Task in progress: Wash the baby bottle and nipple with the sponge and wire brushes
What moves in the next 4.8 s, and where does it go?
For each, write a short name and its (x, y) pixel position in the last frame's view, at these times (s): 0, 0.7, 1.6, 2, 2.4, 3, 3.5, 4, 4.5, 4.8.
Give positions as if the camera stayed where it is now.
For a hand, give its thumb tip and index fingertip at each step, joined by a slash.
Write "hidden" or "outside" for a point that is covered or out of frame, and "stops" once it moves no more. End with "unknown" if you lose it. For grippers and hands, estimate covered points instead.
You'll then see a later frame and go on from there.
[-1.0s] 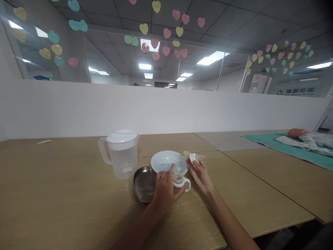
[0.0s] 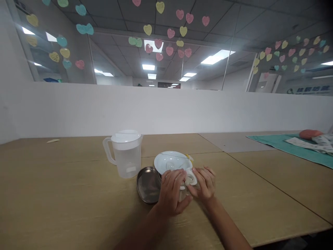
translucent plastic pitcher: (127, 154) (127, 154) (127, 154) (127, 152) (127, 152) (139, 145) (149, 150) (150, 151) (156, 159) (138, 145)
white bottle collar ring: (190, 178) (192, 190) (187, 168) (177, 170) stops
clear silicone nipple: (189, 180) hidden (160, 170) hidden hidden hidden hidden hidden hidden hidden
left hand: (192, 198)/(187, 175) (188, 190)/(191, 189) (163, 169)/(163, 164) (142, 160)/(127, 156) (140, 159)/(113, 159) (146, 159)/(124, 149) (148, 162)/(136, 149) (148, 165)/(132, 150) (149, 168)/(137, 153) (146, 160)/(121, 151)
right hand: (186, 183)/(190, 172) (183, 190)/(190, 185) (184, 170)/(188, 164) (185, 169)/(185, 164) (193, 165)/(190, 164) (197, 164)/(193, 163) stops

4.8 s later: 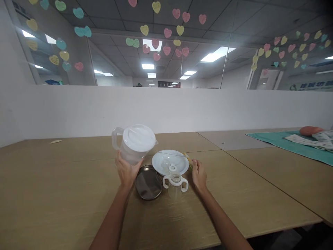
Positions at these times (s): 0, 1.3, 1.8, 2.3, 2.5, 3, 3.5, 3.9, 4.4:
translucent plastic pitcher: (136, 144) (125, 151) (125, 154) stops
yellow sponge brush with green handle: (188, 160) (188, 161) (193, 156) (202, 147) (202, 147) (186, 143) (190, 142) (178, 150) (177, 149)
bottle straw with white weighted end: (173, 156) (173, 156) (182, 153) (184, 158) (182, 158) (175, 142) (176, 135) (165, 133) (164, 136)
left hand: (143, 159)/(119, 150) (136, 158)/(111, 157) (180, 158)/(183, 156) (184, 162)/(185, 165) (181, 160)/(182, 161) (179, 146)/(180, 145) (177, 136)/(177, 133) (171, 134)/(172, 132) (170, 134)/(173, 133)
right hand: (195, 162)/(192, 162) (194, 175)/(194, 168) (196, 171)/(196, 164) (198, 165)/(201, 159) (200, 163)/(201, 159) (195, 162)/(192, 157) (196, 162)/(193, 157) (191, 165)/(187, 162) (191, 165)/(186, 160)

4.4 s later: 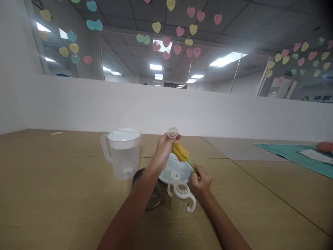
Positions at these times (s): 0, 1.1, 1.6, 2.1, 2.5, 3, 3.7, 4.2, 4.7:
bottle straw with white weighted end: (172, 138) hidden hidden (147, 197) stops
clear plastic bottle cap: (167, 171) (167, 171) (167, 171) (167, 171) hidden hidden (170, 166) (169, 165) (169, 158)
left hand: (177, 136)/(180, 136) (152, 155)/(155, 156) unknown

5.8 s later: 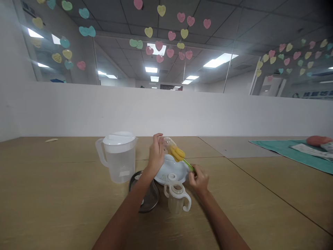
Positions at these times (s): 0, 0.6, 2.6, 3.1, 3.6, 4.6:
clear silicone nipple: hidden hidden hidden hidden (169, 171) (175, 150)
clear plastic bottle cap: (169, 144) (177, 153) hidden hidden hidden hidden
left hand: (161, 138)/(163, 136) (176, 155)/(185, 157) unknown

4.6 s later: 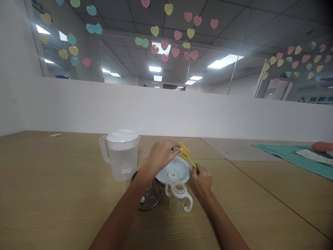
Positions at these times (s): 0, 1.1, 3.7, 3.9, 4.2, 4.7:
yellow sponge brush with green handle: (186, 153) (181, 157) (180, 162) stops
clear silicone nipple: (178, 149) (171, 149) hidden (152, 190) stops
left hand: (180, 150)/(181, 150) (172, 149)/(169, 151) unknown

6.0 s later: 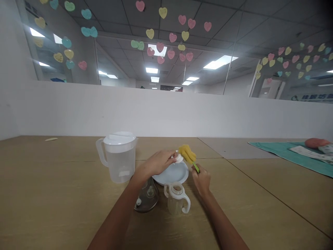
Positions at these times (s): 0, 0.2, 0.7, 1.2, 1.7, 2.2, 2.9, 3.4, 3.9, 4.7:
yellow sponge brush with green handle: (189, 156) (188, 158) (180, 158) (179, 160) stops
white bottle collar ring: (178, 158) (182, 152) (158, 150) (156, 158) (147, 168) (151, 184) (151, 188) (152, 191) (152, 193) (149, 197)
left hand: (177, 159)/(176, 162) (180, 155)/(178, 160) (158, 152)/(157, 156) (162, 164)/(153, 167) (145, 179)/(146, 171) (157, 187)/(153, 181) (152, 190)/(152, 183) unknown

